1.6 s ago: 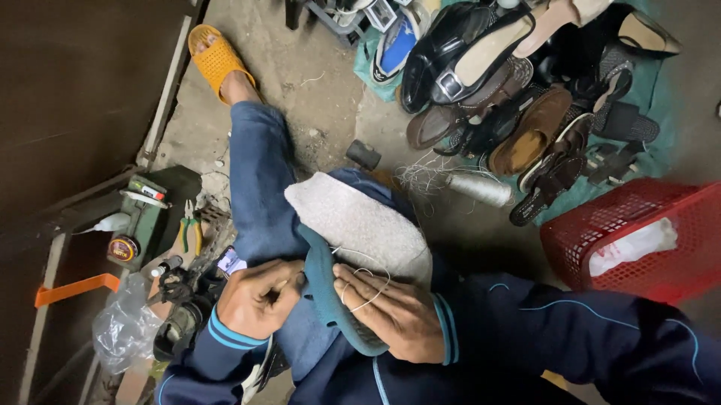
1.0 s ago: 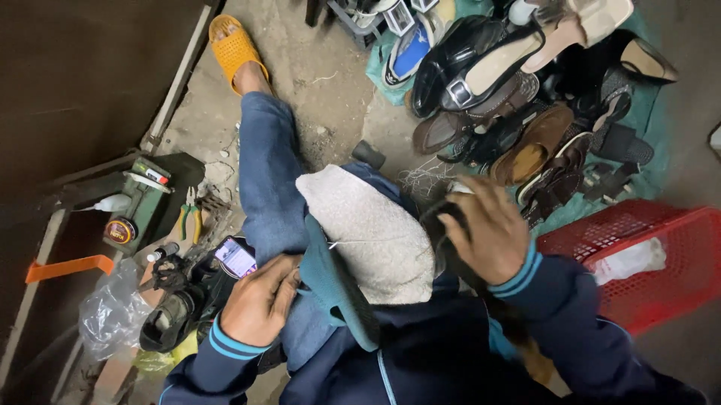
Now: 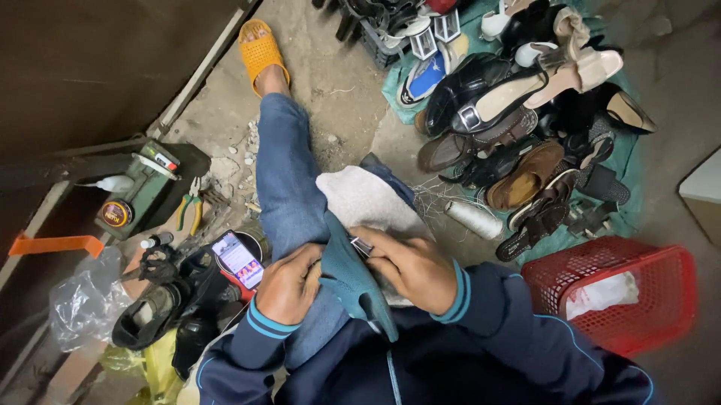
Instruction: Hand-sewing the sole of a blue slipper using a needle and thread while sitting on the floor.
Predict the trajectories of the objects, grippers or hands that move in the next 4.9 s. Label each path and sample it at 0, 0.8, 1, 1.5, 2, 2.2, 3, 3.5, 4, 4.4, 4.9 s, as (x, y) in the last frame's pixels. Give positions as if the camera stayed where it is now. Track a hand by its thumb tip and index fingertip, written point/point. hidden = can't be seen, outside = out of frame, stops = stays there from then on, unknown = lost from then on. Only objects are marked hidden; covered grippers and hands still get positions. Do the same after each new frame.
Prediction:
blue rubber slipper: (355, 277) (348, 276) (350, 273) (390, 230) (398, 225) (397, 225) (397, 226) (394, 222) (395, 227) (384, 234) (332, 261)
sewing awl needle: (313, 270) (266, 285) (289, 285) (321, 256) (351, 232) (359, 246) (350, 249) (133, 365) (236, 310) (330, 260) (296, 268)
white thread: (360, 244) (300, 268) (306, 266) (326, 232) (315, 245) (347, 219) (273, 284) (268, 270) (301, 253) (341, 233) (306, 242)
left hand: (323, 259)/(327, 257) (291, 288)/(268, 308) (318, 280)/(296, 292) (332, 257)/(318, 265) (356, 255)/(362, 235) (358, 233)/(352, 243) (368, 253)/(365, 251) (147, 362)/(142, 363) unknown
right hand: (373, 257)/(351, 229) (385, 273)/(376, 273) (426, 278)/(409, 275) (438, 247)/(436, 230) (444, 229)/(446, 212) (445, 233)/(447, 214) (444, 232)/(439, 223) (441, 225)/(437, 211) (437, 229)/(432, 218) (424, 240)/(417, 241) (368, 311)/(360, 250)

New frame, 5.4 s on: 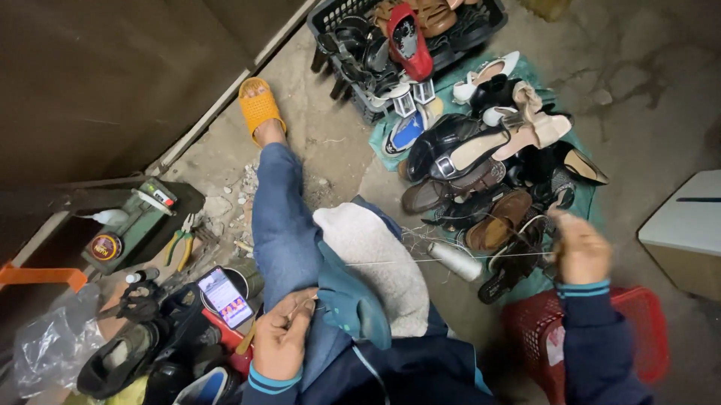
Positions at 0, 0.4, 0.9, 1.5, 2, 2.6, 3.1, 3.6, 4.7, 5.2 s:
blue rubber slipper: (351, 295) (348, 298) (349, 296) (373, 275) (403, 265) (408, 272) (404, 273) (380, 303) (362, 318) (361, 306)
sewing awl needle: (306, 309) (307, 309) (306, 308) (323, 305) (334, 294) (385, 268) (380, 265) (328, 306) (319, 311) (323, 302)
white thread: (451, 260) (371, 268) (373, 285) (338, 288) (336, 278) (317, 291) (317, 291) (404, 281) (396, 291) (373, 269)
left hand: (309, 309)/(319, 295) (310, 307)/(319, 294) (311, 304)/(319, 292) (330, 304)/(336, 287) (322, 331)/(320, 299) (378, 294)/(386, 265) (371, 293)/(377, 266) (329, 318)/(342, 301) (316, 321)/(330, 302) (331, 306)/(331, 264)
right hand: (560, 224)/(551, 219) (390, 272)/(394, 244) (413, 276)/(398, 286) (404, 303)/(402, 295) (446, 272)/(450, 253) (445, 277)/(449, 262) (443, 276)/(448, 267) (399, 339)/(401, 296) (388, 363)/(386, 311) (383, 283)/(385, 262)

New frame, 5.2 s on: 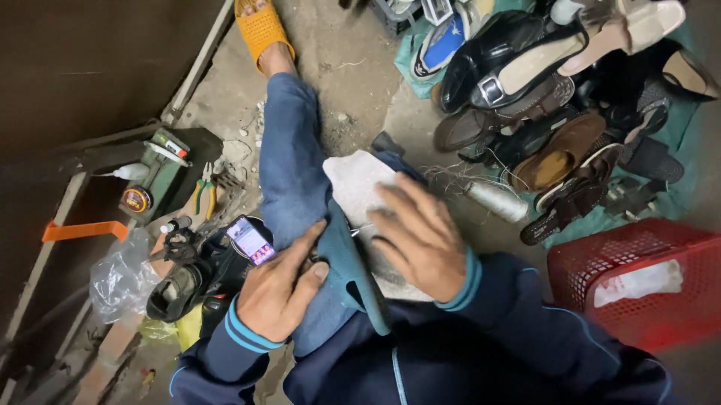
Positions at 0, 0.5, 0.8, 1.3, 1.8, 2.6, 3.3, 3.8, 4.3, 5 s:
blue rubber slipper: (353, 268) (353, 274) (352, 273) (327, 280) (337, 271) (403, 218) (408, 212) (407, 214) (408, 216) (411, 221)
sewing awl needle: (310, 266) (315, 269) (313, 266) (264, 292) (269, 293) (327, 264) (338, 257) (368, 252) (372, 241) (371, 222)
white thread: (360, 230) (357, 242) (358, 246) (330, 253) (288, 267) (343, 237) (333, 230) (319, 237) (324, 236) (371, 217)
left hand: (318, 270)/(318, 223) (331, 283)/(330, 228) (336, 281)/(330, 228) (275, 305)/(250, 298) (290, 294)/(287, 287) (336, 263)/(333, 276) (363, 260)/(351, 253) (382, 252)/(380, 259) (387, 241)/(388, 241) (373, 226)/(358, 230)
right hand: (376, 242)/(378, 218) (383, 257)/(372, 248) (374, 254)/(355, 227) (365, 252)/(356, 232) (401, 275)/(387, 274) (470, 215)/(463, 224) (468, 216)/(474, 197) (466, 220)/(472, 198) (466, 223)/(472, 205) (483, 209)/(467, 227)

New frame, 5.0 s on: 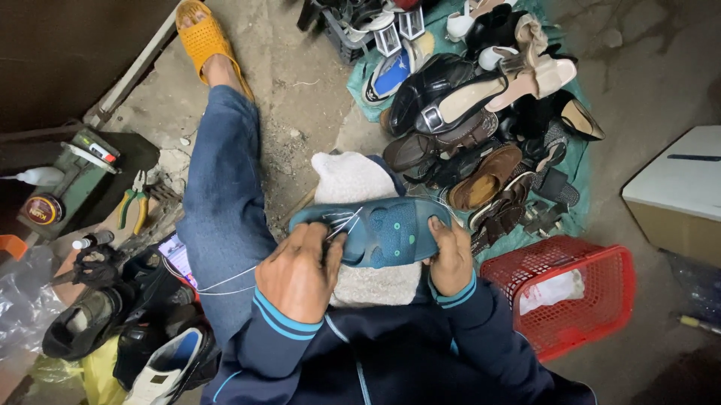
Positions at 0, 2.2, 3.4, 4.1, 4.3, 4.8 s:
blue rubber slipper: (371, 232) (359, 223) (316, 272) (303, 273) (316, 259) (364, 222)
sewing awl needle: (336, 231) hidden (238, 325) (141, 286) (129, 294) (302, 259)
white thread: (338, 225) hidden (343, 245) (246, 254) (248, 246) (258, 239)
right hand: (436, 221)/(422, 237) (415, 231)/(423, 209) (385, 280)/(393, 244) (357, 326)/(368, 243) (344, 297)/(344, 259) (439, 212)/(411, 226)

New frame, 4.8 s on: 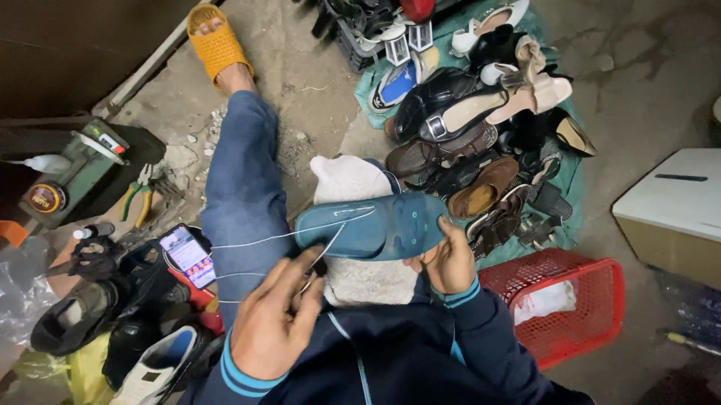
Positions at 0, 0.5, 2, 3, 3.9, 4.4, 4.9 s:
blue rubber slipper: (373, 227) (373, 232) (307, 281) (354, 257) (371, 242) stops
sewing awl needle: (318, 259) (331, 262) (261, 293) (310, 282) (292, 251) (354, 247) (364, 235)
white thread: (276, 237) (266, 252) (261, 246) (248, 260) (262, 253) (284, 262) (284, 262)
left hand: (316, 290)/(318, 253) (331, 280)/(331, 257) (261, 291)/(268, 275) (317, 285)/(324, 260) (294, 290)/(291, 255) (339, 281)/(348, 249) (352, 266)/(361, 240)
right hand: (446, 220)/(419, 233) (439, 217)/(422, 228) (352, 261)/(348, 225) (392, 276)/(390, 253) (440, 214)/(424, 218) (436, 207)/(419, 213) (433, 208)/(419, 215)

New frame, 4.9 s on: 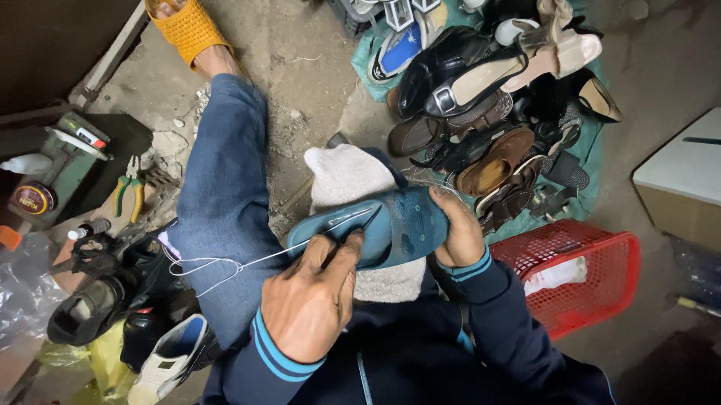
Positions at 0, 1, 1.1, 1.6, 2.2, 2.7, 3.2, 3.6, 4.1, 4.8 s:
blue rubber slipper: (368, 231) (342, 270) (339, 274) (335, 281) (320, 295) (298, 292) (317, 288) (310, 288) (304, 291) (303, 289)
sewing awl needle: (360, 230) (286, 283) (283, 289) (284, 289) (268, 288) (251, 287) (275, 288) (261, 292) (211, 311) (227, 303)
white thread: (239, 266) (239, 266) (239, 266) (239, 266) (289, 259) (272, 256) (262, 250) (265, 251) (282, 262) (268, 246)
left hand: (347, 264)/(357, 235) (283, 298)/(292, 284) (282, 302)/(292, 287) (288, 297)/(299, 283) (268, 302)/(280, 272) (257, 304)/(251, 256) (285, 310)/(289, 243) (296, 301)/(269, 259) (232, 312)/(194, 314) (246, 302)/(244, 300)
right hand: (438, 191)/(422, 197) (365, 296)/(366, 252) (362, 306)/(365, 262) (360, 316)/(364, 270) (358, 357)/(358, 289) (333, 275)/(336, 255) (349, 264)/(339, 252) (345, 282)/(330, 246) (344, 269)/(336, 249) (371, 366)/(347, 305)

